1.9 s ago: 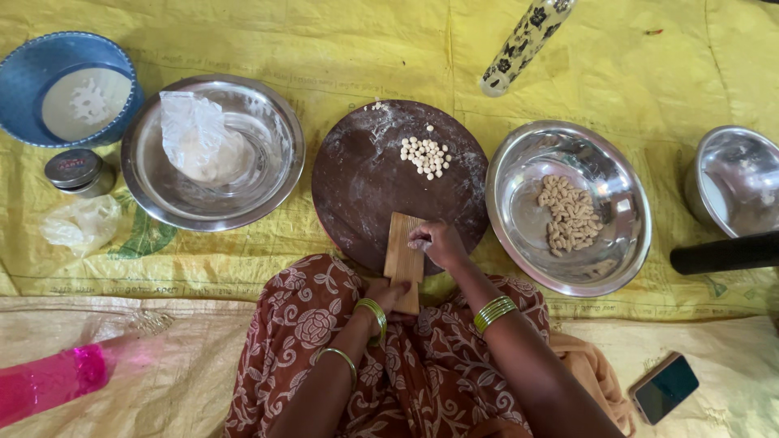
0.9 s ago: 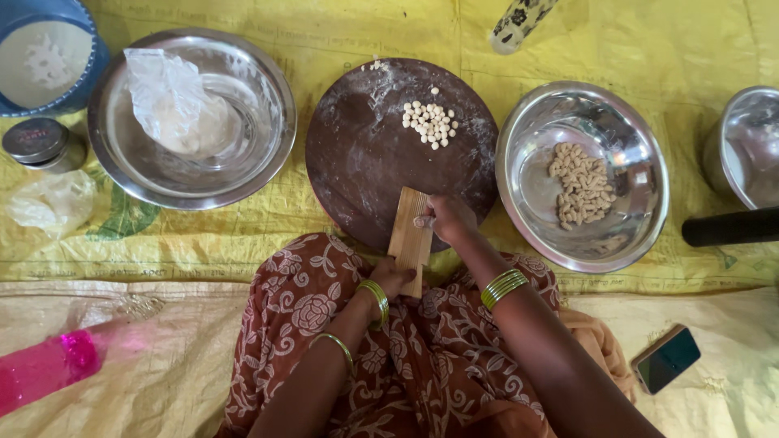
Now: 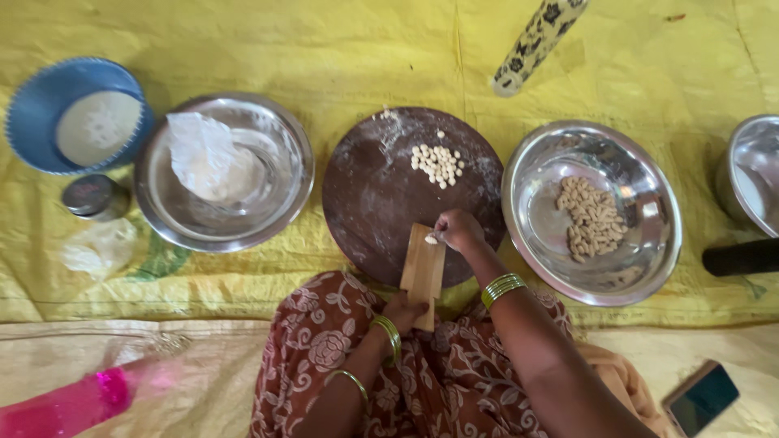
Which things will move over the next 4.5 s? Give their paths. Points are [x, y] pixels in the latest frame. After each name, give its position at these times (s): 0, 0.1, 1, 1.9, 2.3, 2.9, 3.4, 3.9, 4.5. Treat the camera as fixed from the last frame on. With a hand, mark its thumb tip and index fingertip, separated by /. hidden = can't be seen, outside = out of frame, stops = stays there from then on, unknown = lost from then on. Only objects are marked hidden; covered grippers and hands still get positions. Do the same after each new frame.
ridged wooden paddle: [422, 274] [424, 275] [425, 271] [437, 283] [424, 276] stops
small dough piece: [431, 240] [432, 240] [434, 232] [443, 196] [452, 200] [466, 205] stops
right hand: [432, 235]/[438, 232] [432, 236]/[440, 234] [432, 232]/[437, 228] [444, 194]/[452, 191] [456, 199]/[464, 197] [442, 254]/[442, 248] [439, 265]/[435, 257] [435, 269]/[437, 262] [434, 265]/[446, 240]

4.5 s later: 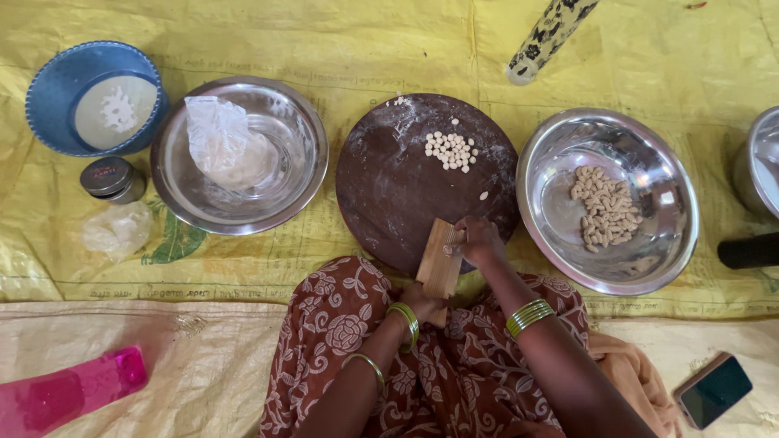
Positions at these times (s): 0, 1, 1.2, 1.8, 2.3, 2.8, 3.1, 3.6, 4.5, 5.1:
small dough piece: hidden [451, 236] [450, 233] hidden hidden hidden [484, 197] stops
left hand: [446, 302]/[434, 291] [445, 302]/[432, 294] [442, 301]/[434, 294] [446, 294]/[438, 291] [446, 296]/[439, 294] [444, 297]/[442, 296] [444, 297]/[441, 298] [447, 294]/[440, 295] [442, 294]/[437, 294] [435, 282]/[433, 282]
right hand: [447, 255]/[460, 229] [457, 231]/[458, 228] [451, 220]/[460, 227] [478, 200]/[481, 194] [474, 172]/[471, 169] [461, 182]/[464, 171] [449, 242]/[453, 235] [452, 244]/[454, 237] [449, 251]/[463, 235] [438, 234]/[451, 218]

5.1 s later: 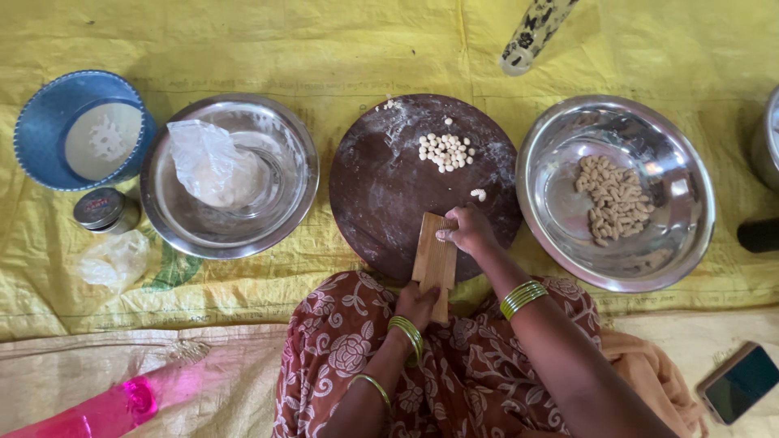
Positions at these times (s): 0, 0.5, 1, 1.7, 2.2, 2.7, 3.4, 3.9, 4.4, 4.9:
small dough piece: [441, 235] [442, 221] [442, 222] [455, 223] [468, 214] [487, 203] hidden hidden [484, 199] [484, 199]
right hand: [437, 236]/[450, 219] [442, 216]/[447, 214] [451, 210]/[449, 207] [451, 223]/[457, 217] [466, 211]/[468, 208] [490, 209]/[495, 198] [462, 183]/[453, 168] [460, 194]/[464, 189] [444, 234]/[444, 230] [442, 238]/[448, 235]

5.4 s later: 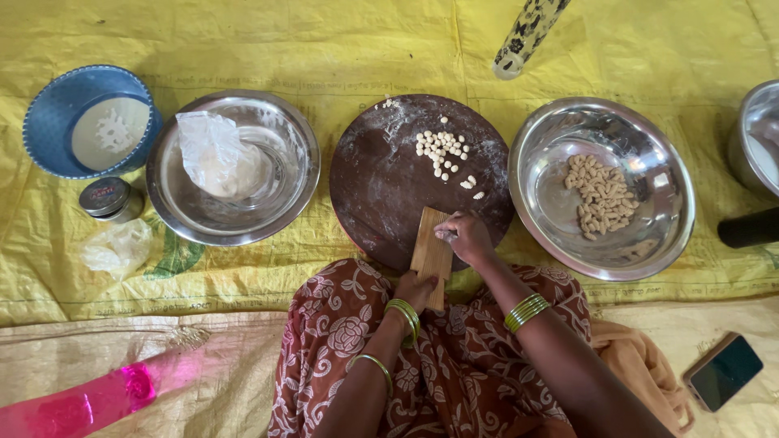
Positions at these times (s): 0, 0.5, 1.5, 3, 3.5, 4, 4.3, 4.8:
small dough piece: [439, 234] [440, 236] [442, 216] hidden [477, 192] stops
right hand: [438, 237]/[438, 231] [437, 238]/[446, 215] [446, 211]/[445, 210] [451, 170]/[453, 167] [441, 230]/[441, 223] [442, 241]/[449, 236] [444, 242]/[459, 211] [442, 233]/[453, 215]

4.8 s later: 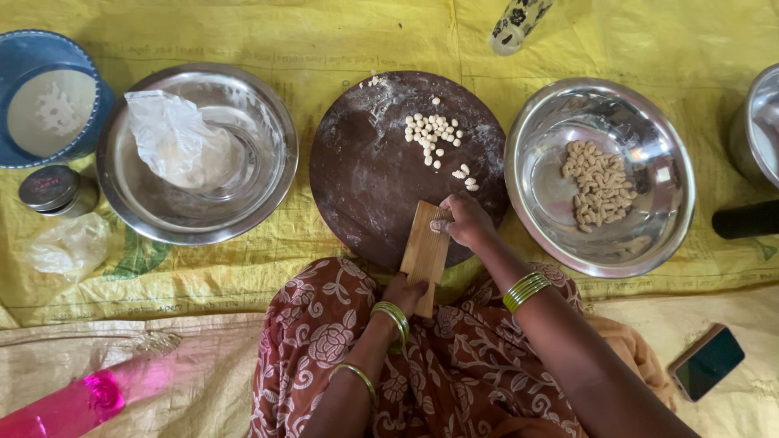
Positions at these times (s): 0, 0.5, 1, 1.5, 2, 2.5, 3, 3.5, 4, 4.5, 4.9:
ridged wooden paddle: [425, 255] [425, 259] [425, 260] [425, 257] [429, 255] [424, 255] [429, 258] [438, 251] [428, 263] [435, 260] [440, 259]
small dough piece: [435, 226] [438, 218] [439, 212] [442, 208] [465, 169] hidden hidden hidden hidden hidden hidden
small dough piece: hidden hidden hidden hidden hidden hidden [473, 215] [471, 222] [468, 229] [466, 236] [450, 231]
left hand: [427, 282]/[421, 280] [427, 284]/[423, 281] [427, 284]/[420, 283] [429, 281]/[424, 279] [430, 281]/[423, 279] [425, 281]/[421, 279] [430, 285]/[427, 283] [438, 280]/[414, 266] [433, 287]/[426, 292] [439, 281]/[430, 281] [444, 280]/[438, 283]
right hand: [433, 228]/[445, 209] [442, 215]/[445, 210] [446, 201]/[446, 204] [441, 205]/[447, 202] [469, 174]/[461, 161] [447, 159]/[445, 162] [476, 217]/[478, 209] [481, 236]/[476, 231] [493, 225]/[492, 219] [467, 237]/[466, 230] [449, 232]/[448, 224]

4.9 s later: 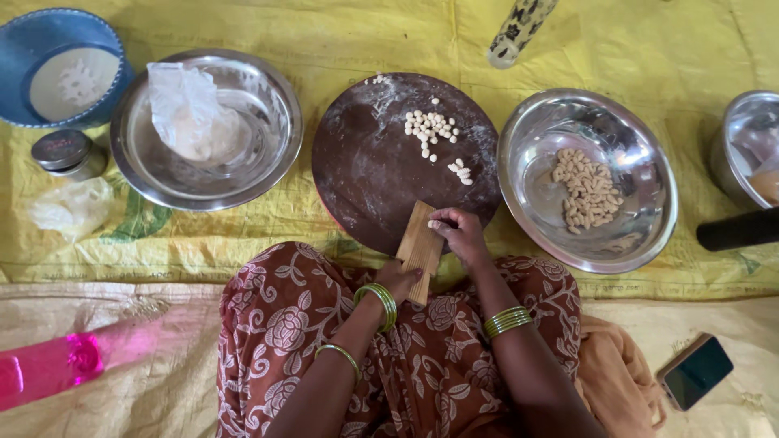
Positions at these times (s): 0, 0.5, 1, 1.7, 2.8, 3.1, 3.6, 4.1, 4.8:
small dough piece: [432, 224] [424, 230] [431, 234] [433, 219] [433, 190] [446, 180] hidden hidden hidden
right hand: [431, 224]/[431, 217] [422, 230]/[423, 224] [428, 236]/[443, 209] [431, 215]/[438, 209] [442, 198]/[445, 183] [443, 185]/[449, 176] [446, 173]/[448, 167] [441, 170]/[444, 165] [435, 186]/[430, 180]

